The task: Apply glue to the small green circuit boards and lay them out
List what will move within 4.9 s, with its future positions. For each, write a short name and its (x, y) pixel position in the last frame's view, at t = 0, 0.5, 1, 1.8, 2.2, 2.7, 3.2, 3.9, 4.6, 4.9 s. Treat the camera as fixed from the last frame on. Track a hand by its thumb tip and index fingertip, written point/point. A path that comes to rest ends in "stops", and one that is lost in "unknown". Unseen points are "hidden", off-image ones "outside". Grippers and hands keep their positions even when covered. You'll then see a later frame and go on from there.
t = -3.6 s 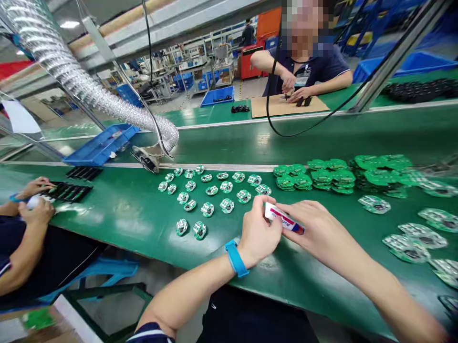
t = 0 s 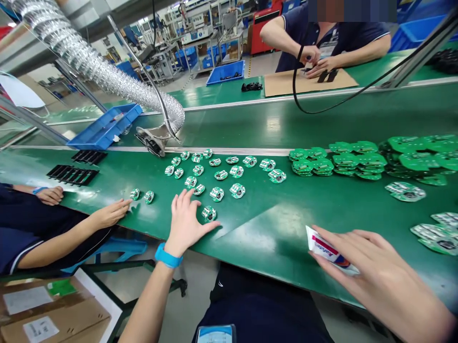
white glue tube: (329, 251) (327, 248) (327, 253) (339, 251) (338, 253) (323, 251) (309, 248) (309, 247) (284, 235) (275, 231)
small green circuit board: (209, 213) (172, 202) (157, 195) stops
small green circuit board: (277, 175) (277, 175) (277, 175) (277, 175) (278, 175) (194, 225) (163, 210) (121, 188) stops
small green circuit board: (268, 165) (268, 165) (268, 165) (268, 165) (268, 165) (268, 165) (268, 165) (264, 165) (99, 197) (109, 188)
left hand: (215, 221)/(201, 207) (179, 205)/(168, 201) (258, 170)/(268, 155) (264, 176)/(282, 160) (274, 182)/(282, 172) (191, 232)/(190, 219) (151, 169)/(147, 159) (270, 176)/(269, 164) (117, 192)/(109, 193) (176, 174)/(173, 168)
right hand: (322, 251)/(309, 228) (321, 248)/(310, 230) (324, 254)/(313, 234) (334, 253)/(325, 232) (336, 253)/(324, 235) unknown

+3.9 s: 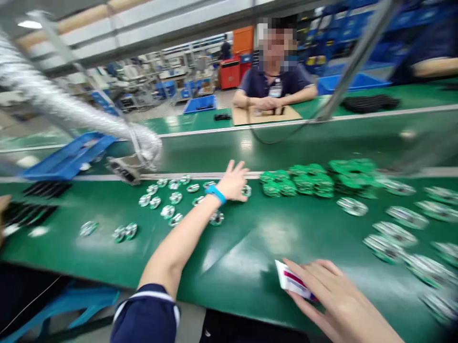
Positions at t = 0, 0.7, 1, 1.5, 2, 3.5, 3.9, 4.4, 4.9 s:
white glue tube: (295, 281) (270, 268) (261, 263) (267, 266) (274, 267) (271, 259) (259, 258) (265, 258) (271, 258)
small green circuit board: (245, 191) (65, 236) (97, 223) stops
small green circuit board: (217, 218) (217, 218) (217, 218) (222, 215) (121, 205) stops
small green circuit board: (220, 197) (220, 197) (220, 197) (220, 197) (220, 197) (220, 197) (220, 197) (199, 194) hidden
left hand: (252, 200)/(250, 188) (88, 228)/(79, 230) (158, 204)/(155, 197) (230, 224)/(220, 214) (128, 202)/(117, 211) (116, 191)/(102, 199) (227, 199)/(210, 197) (199, 195)/(188, 194) (137, 191)/(123, 193)

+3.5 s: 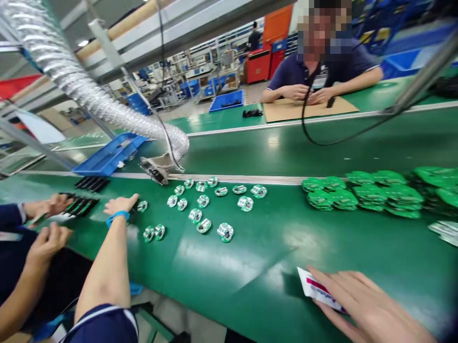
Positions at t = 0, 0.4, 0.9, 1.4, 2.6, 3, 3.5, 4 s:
white glue tube: (320, 290) (304, 286) (312, 288) (322, 289) (318, 290) (308, 296) (308, 288) (307, 282)
small green circuit board: (245, 203) (245, 203) (223, 199) hidden (155, 194) stops
small green circuit board: (258, 191) (258, 191) (258, 191) (258, 191) (130, 235) (124, 242) stops
left hand: (140, 191)/(128, 198) (256, 207)/(234, 203) (224, 201)/(211, 198) (160, 192)/(147, 194) (142, 233)/(133, 237) (208, 200)/(198, 189) (247, 199)/(239, 190) unknown
right hand: (321, 295)/(308, 273) (311, 289)/(294, 270) unknown

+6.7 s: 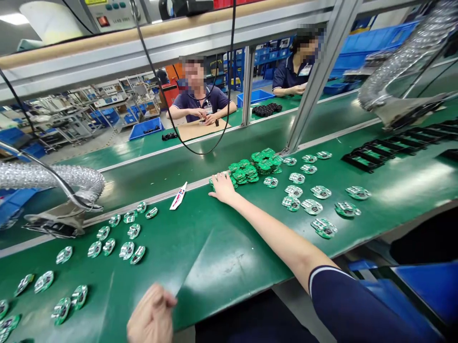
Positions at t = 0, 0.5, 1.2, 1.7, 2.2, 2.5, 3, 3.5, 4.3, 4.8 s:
panel of green circuit boards: (220, 179) (223, 175) (214, 176) (215, 211) (216, 217) (215, 204) (213, 211) (215, 210) (224, 215) (226, 216)
left hand: (168, 276)/(181, 291) (215, 183)/(210, 189) (210, 201)/(207, 206) (212, 207)/(207, 206) (218, 211)/(210, 208) (201, 204)/(203, 206) (215, 208)/(211, 207) (215, 208)/(211, 207) (221, 213)/(217, 216) (219, 214)/(217, 216)
right hand: (209, 192)/(210, 177) (212, 184)/(210, 177) (216, 181)/(207, 179) (216, 210)/(210, 204) (214, 210)/(216, 209) (215, 204)/(214, 202) (217, 207)/(214, 205) (212, 207)/(214, 212) (215, 204)/(219, 207) (215, 207)/(220, 211)

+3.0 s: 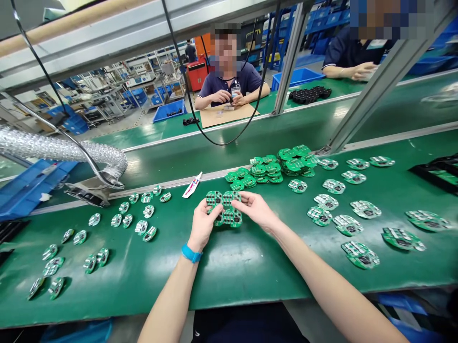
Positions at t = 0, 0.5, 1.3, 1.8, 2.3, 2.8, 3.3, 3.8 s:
panel of green circuit boards: (224, 209) (226, 207) (235, 214) (237, 216) hidden hidden hidden hidden
panel of green circuit boards: (240, 178) (240, 178) (240, 178) (240, 178) (240, 178) (240, 178) (241, 176) (233, 167)
left hand: (226, 205)/(223, 202) (226, 205)/(223, 203) (232, 211)/(228, 212) (230, 212)/(227, 213) (226, 208)/(222, 204) (252, 229)/(249, 233) (237, 191)/(235, 184) (225, 169)/(225, 172)
right hand: (228, 205)/(226, 202) (223, 203)/(224, 208) (227, 201)/(231, 203) (227, 204)/(232, 207) (233, 194)/(230, 196) (234, 194)/(234, 206) (238, 200)/(235, 206) (249, 183)/(249, 174)

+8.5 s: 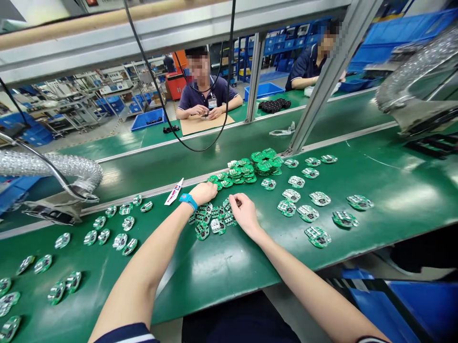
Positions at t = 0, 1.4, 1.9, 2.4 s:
panel of green circuit boards: (219, 182) (221, 213) (225, 223) (224, 232)
left hand: (217, 192)/(213, 192) (223, 214)/(216, 214) (215, 209)/(211, 221) (211, 214)/(217, 237)
right hand: (231, 196)/(231, 205) (223, 215)/(224, 213) (225, 208)/(233, 222) (229, 212)/(229, 229)

